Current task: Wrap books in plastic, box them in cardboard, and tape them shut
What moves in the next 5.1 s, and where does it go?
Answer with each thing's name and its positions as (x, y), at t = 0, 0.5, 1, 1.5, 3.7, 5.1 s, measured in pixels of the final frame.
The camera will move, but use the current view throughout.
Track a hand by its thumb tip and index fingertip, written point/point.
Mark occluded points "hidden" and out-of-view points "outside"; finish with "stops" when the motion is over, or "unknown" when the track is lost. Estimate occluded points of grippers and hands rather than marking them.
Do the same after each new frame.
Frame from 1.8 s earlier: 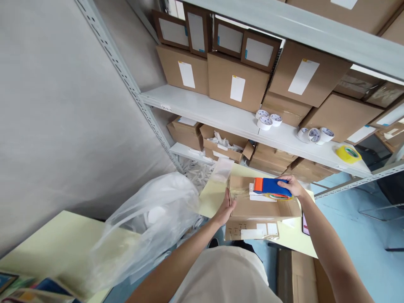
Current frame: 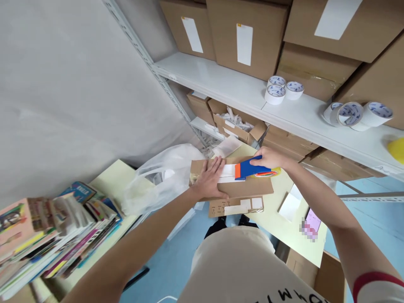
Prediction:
blue and orange tape dispenser: (254, 169) (285, 165) (291, 166) (306, 162) (266, 220) (266, 220)
cardboard box with white labels: (232, 184) (232, 182) (229, 180) (231, 178) (222, 181) (225, 179)
left hand: (229, 198)/(225, 159) (232, 198)/(228, 161) (266, 197)/(264, 168) (271, 200)/(270, 175) unknown
right hand: (249, 162)/(256, 166) (286, 161)/(283, 162) (289, 167)/(288, 166) (277, 169)/(277, 168) (269, 186)/(271, 181) (250, 218)/(251, 206)

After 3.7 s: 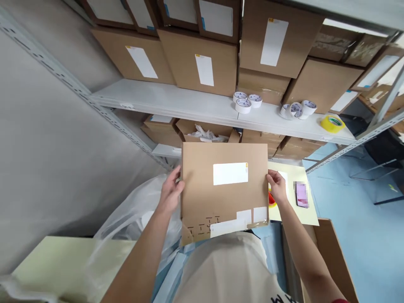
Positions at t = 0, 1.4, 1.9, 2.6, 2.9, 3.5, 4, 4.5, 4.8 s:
cardboard box with white labels: (225, 189) (226, 187) (225, 186) (233, 190) (244, 192) (248, 186) (231, 173) stops
white plastic-wrapped packet: (209, 162) (209, 162) (209, 162) (209, 162) (209, 162) (209, 162) (209, 163) (201, 164) (192, 158)
right hand: (267, 175)/(266, 171) (263, 207)/(258, 199) (275, 184)/(278, 176) (260, 213)/(269, 185) (208, 226)/(196, 189) (190, 209)/(191, 194) (196, 191)/(195, 188) (196, 190)/(195, 186) (192, 191)/(193, 185)

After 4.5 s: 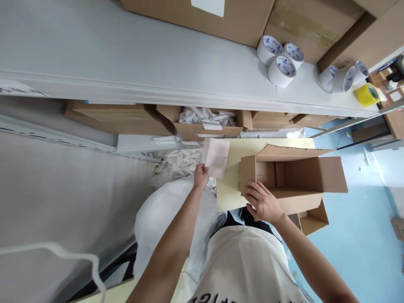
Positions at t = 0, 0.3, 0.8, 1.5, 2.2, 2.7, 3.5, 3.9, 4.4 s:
cardboard box with white labels: (288, 178) (290, 179) (297, 189) (303, 190) (303, 190) (292, 186) (277, 170) stops
white plastic-wrapped packet: (215, 157) (213, 160) (252, 161) (296, 180) (291, 189) (291, 189) hidden hidden hidden
left hand: (207, 167)/(208, 166) (197, 170)/(196, 168) (226, 172)/(219, 163) (290, 167)/(283, 164) (224, 193)/(224, 190) (275, 238)/(266, 193) (247, 173)/(237, 162) (249, 175)/(243, 160) (277, 173)/(278, 158)
right hand: (248, 203)/(242, 198) (245, 207)/(241, 199) (261, 213)/(256, 192) (331, 187)/(332, 177) (341, 181)/(331, 169) (317, 197)/(314, 183) (321, 154)/(321, 139) (308, 170)/(300, 159) (310, 172)/(313, 157)

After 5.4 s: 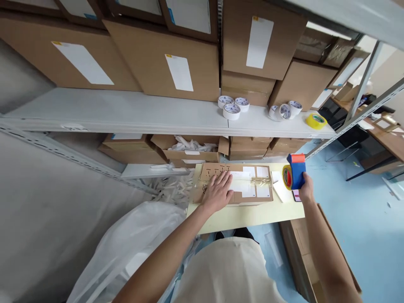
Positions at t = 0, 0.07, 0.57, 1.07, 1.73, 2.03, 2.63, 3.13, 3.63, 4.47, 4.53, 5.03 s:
blue and orange tape dispenser: (295, 172) (290, 168) (255, 172) (255, 173) (264, 175) (264, 176) (264, 173) (284, 177) (284, 178) (280, 181) (278, 188) (274, 199)
right hand: (301, 168)/(296, 177) (297, 166)/(293, 175) (256, 163)/(260, 171) (254, 166)/(262, 171) (259, 170)/(271, 173) (260, 171)/(272, 174) (258, 169)/(272, 172) (282, 173)/(289, 177) (284, 175)/(290, 179) (284, 188)/(282, 185) (282, 197)/(279, 191) (272, 210)/(268, 201)

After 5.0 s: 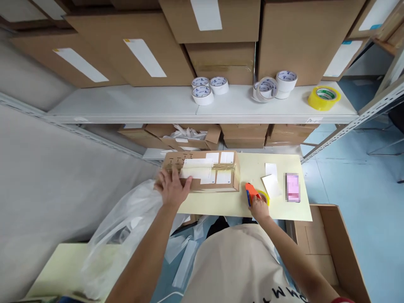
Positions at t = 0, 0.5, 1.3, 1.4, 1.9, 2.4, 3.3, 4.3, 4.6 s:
blue and orange tape dispenser: (256, 196) (251, 203) (251, 203) (251, 203) (251, 203) (251, 203) (255, 198) (250, 207) (235, 225)
cardboard box with white labels: (199, 171) (190, 173) (166, 197) (179, 193) (190, 186) (190, 184) (212, 171) (240, 170) (242, 176)
left hand: (190, 176)/(173, 167) (151, 172)/(168, 170) (148, 181)/(158, 172) (156, 179)/(162, 174) (169, 187)/(171, 175) (169, 189)/(170, 176) (228, 195)/(231, 181) (246, 189)/(241, 190) (233, 187)/(229, 187)
right hand: (251, 207)/(251, 196) (229, 194)/(240, 165) unknown

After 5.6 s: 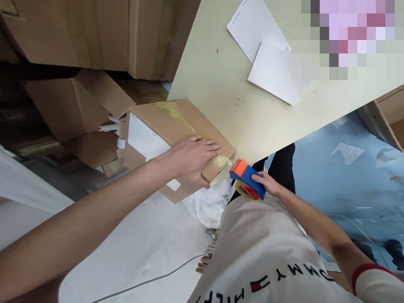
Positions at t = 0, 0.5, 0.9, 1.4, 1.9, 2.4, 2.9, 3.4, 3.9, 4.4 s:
blue and orange tape dispenser: (248, 180) (228, 132) (203, 118) (216, 120) (232, 142) (260, 184) (187, 110) (229, 159) (253, 188) (242, 177)
cardboard box with white labels: (178, 149) (165, 161) (168, 172) (172, 177) (175, 175) (172, 168) (156, 171) (161, 170) (163, 170) (158, 168)
left hand: (214, 179)/(222, 156) (183, 118)/(170, 99) (207, 162)/(191, 129) (207, 161)/(187, 127) (205, 158)/(188, 126) (182, 140)/(156, 110) (194, 157)/(161, 123) (197, 153)/(166, 120) (196, 154)/(164, 120) (181, 144)/(145, 116)
right hand: (250, 176)/(248, 184) (227, 114)/(223, 125) (194, 94)/(212, 96) (207, 87)/(213, 99) (240, 151)/(228, 120) (262, 193)/(265, 168) (187, 97)/(190, 90) unknown

